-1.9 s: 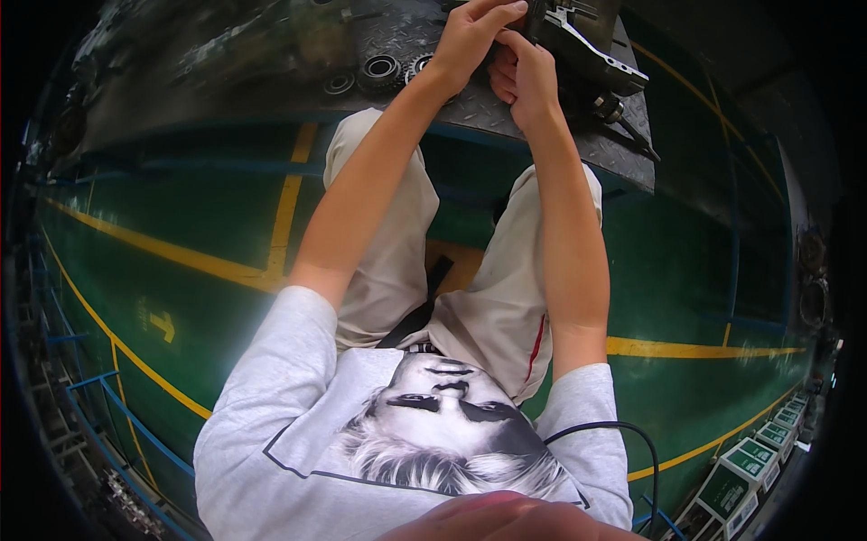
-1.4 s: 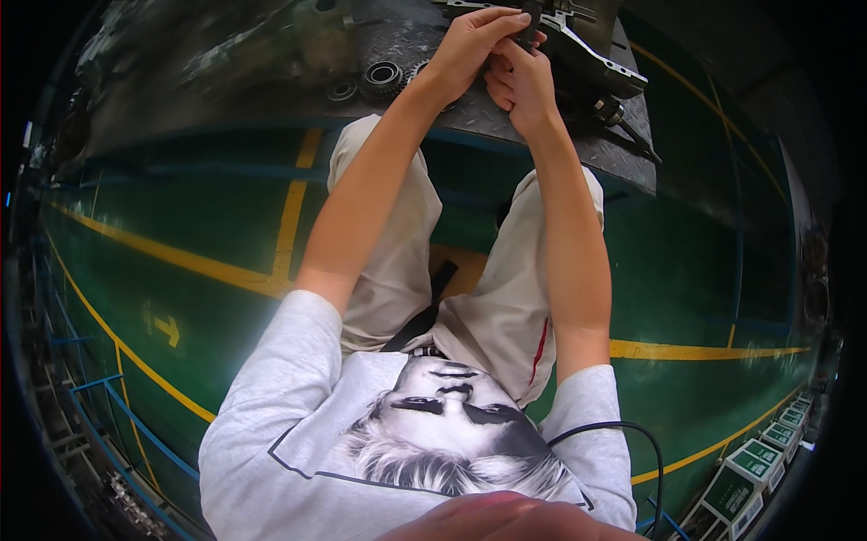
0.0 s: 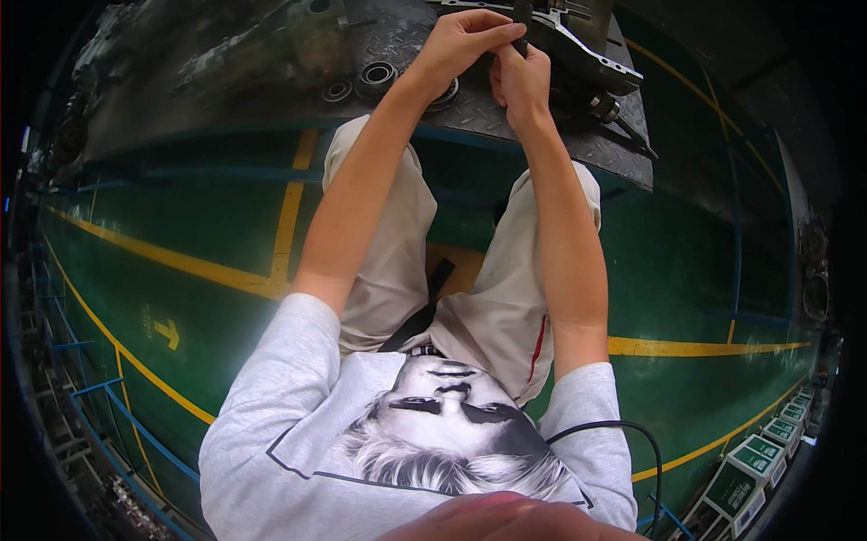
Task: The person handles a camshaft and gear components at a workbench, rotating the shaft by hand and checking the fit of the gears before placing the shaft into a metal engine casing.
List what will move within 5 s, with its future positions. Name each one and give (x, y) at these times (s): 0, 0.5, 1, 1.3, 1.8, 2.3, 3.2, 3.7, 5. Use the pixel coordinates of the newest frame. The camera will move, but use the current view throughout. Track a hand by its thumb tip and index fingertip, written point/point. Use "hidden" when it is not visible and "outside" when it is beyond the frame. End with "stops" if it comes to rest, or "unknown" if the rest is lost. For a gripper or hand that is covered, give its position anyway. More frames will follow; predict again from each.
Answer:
dark steel camshaft: (523, 12) (513, 12) (512, 12) (506, 11) (505, 14) (471, 10) outside outside outside
left hand: (514, 33)/(519, 28) (502, 21)/(509, 19) (490, 6)/(508, 8) (493, 18)/(500, 13) (498, 21)/(505, 17) (479, 21)/(488, 20) (469, 15)/(481, 17) (470, 16)/(483, 15) (468, 18)/(475, 6)
right hand: (498, 37)/(494, 58) (486, 41)/(480, 55) (486, 40)/(499, 63) (482, 42)/(481, 57) (480, 42)/(473, 53) (464, 46)/(462, 52) (460, 38)/(456, 45) (465, 39)/(458, 44) (483, 37)/(478, 44)

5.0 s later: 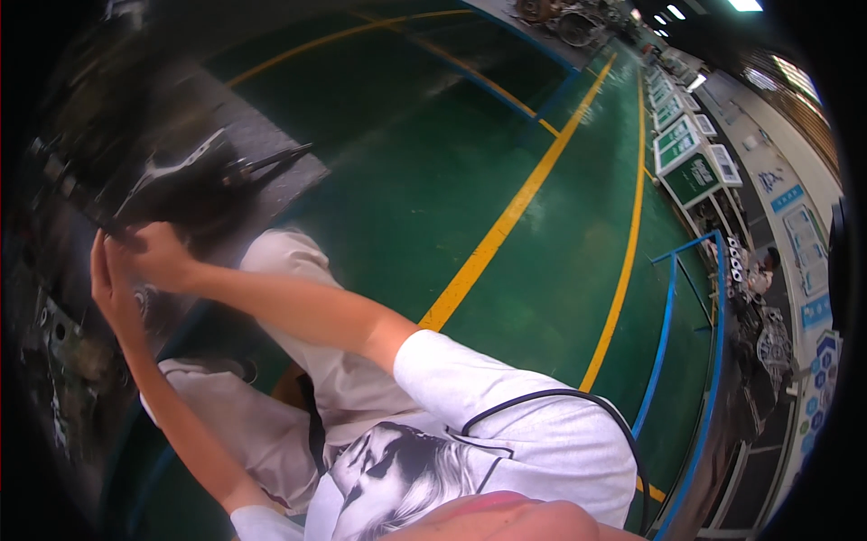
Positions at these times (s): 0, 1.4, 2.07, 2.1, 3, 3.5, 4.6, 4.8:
dark steel camshaft: (98, 216) (100, 233) (93, 268) (93, 267) (79, 237) (101, 197) (117, 193) (122, 189)
left hand: (107, 249)/(105, 230) (113, 264)/(93, 232) (50, 314)/(59, 289) (51, 311)/(61, 285) (89, 273)/(99, 246) (142, 267)/(141, 241) (145, 270)/(142, 241) (150, 273)/(141, 236)
right hand: (121, 254)/(127, 258) (147, 273)/(162, 279) (135, 296)/(164, 289) (134, 296)/(163, 290) (121, 296)/(138, 303) (126, 268)/(137, 277) (126, 253)/(138, 265) (128, 250)/(139, 263)

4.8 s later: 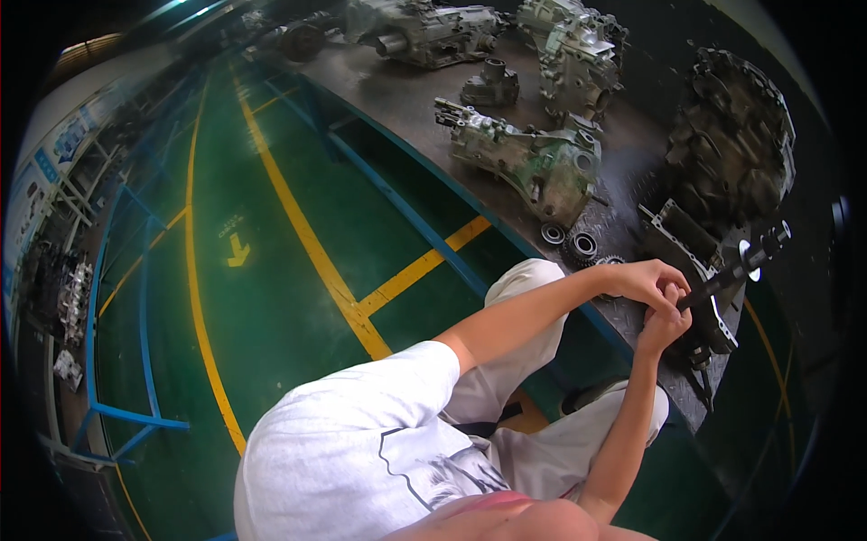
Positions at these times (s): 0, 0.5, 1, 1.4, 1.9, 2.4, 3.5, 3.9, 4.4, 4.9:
dark steel camshaft: (718, 281) (713, 276) (716, 261) (714, 264) (707, 252) (668, 257) (669, 267) stops
left hand: (671, 318)/(684, 297) (667, 317)/(682, 290) (667, 316)/(680, 293) (668, 317)/(681, 294) (671, 309)/(675, 297) (659, 301)/(652, 301) (653, 293)/(645, 299) stops
right hand: (676, 283)/(664, 290) (673, 280)/(661, 290) (668, 282)/(654, 288) (669, 284)/(657, 291) (662, 283)/(651, 287) (645, 288)/(635, 291) (639, 288)/(637, 296) stops

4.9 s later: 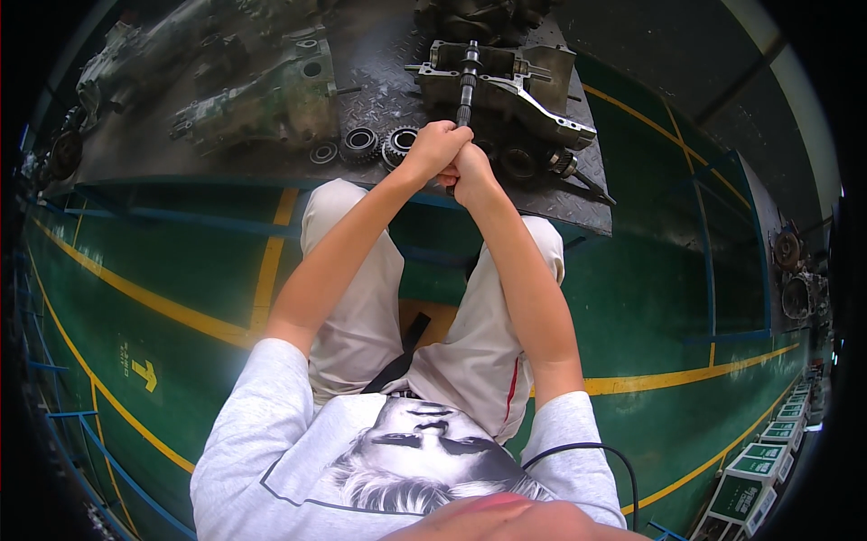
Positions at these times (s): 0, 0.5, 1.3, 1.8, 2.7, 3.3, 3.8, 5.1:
dark steel camshaft: (466, 101) (473, 95) (492, 59) (485, 62) (481, 58) (482, 61) (481, 57) (492, 74)
left hand: (466, 133)/(460, 146) (468, 107)/(464, 123) (417, 41)/(426, 46) (409, 43)/(419, 46) (392, 51)/(397, 62) (389, 59)/(393, 66) (400, 55)/(402, 63) (406, 59)/(409, 65)
right hand: (446, 136)/(448, 145) (463, 127)/(468, 141) (540, 78)/(547, 68) (541, 73)/(546, 68) (554, 74)/(555, 79) (549, 70)/(551, 77) (545, 74)/(549, 75) (558, 70)/(565, 77)

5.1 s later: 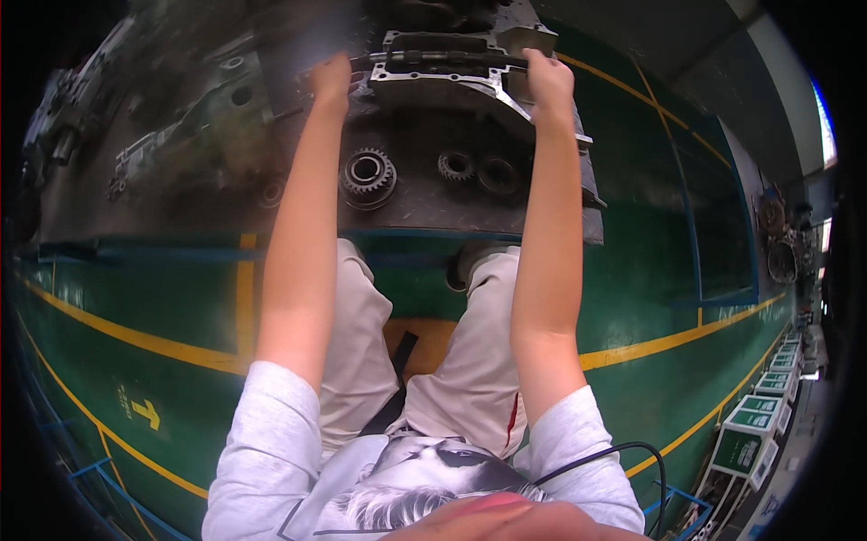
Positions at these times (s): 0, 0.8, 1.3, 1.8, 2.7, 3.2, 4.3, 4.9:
left hand: (343, 54)/(349, 60) (344, 57)/(353, 65) (356, 54)/(361, 66) (336, 54)/(347, 65) (316, 54)/(336, 56) (319, 54)/(334, 60) (317, 62)/(333, 60) (311, 55)/(331, 49)
right hand: (528, 48)/(535, 55) (543, 50)/(534, 52) (554, 53)/(546, 52) (549, 47)/(538, 45) (551, 61)/(533, 54) stops

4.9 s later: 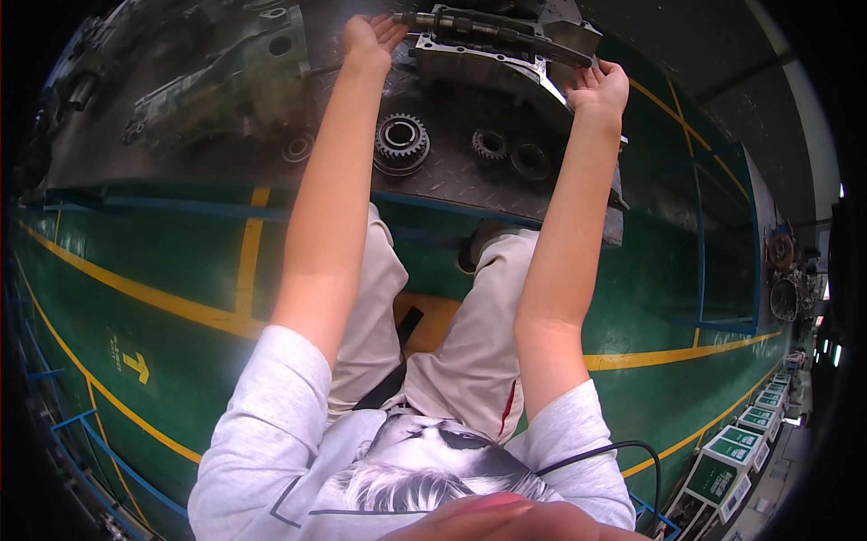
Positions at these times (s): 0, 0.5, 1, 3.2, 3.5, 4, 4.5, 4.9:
left hand: (364, 17)/(383, 15) (368, 27)/(381, 27) (362, 15)/(383, 14) (372, 14)/(379, 21) (392, 13)/(403, 22) (382, 14)/(391, 22) (392, 13)/(399, 31) (395, 9)/(410, 22)
right hand: (604, 64)/(589, 56) (602, 62)/(590, 57) (605, 58)/(595, 56) (600, 59)/(588, 55) (617, 68)/(608, 65) (597, 51)/(590, 54) (611, 60)/(603, 59) (613, 58)/(609, 61)

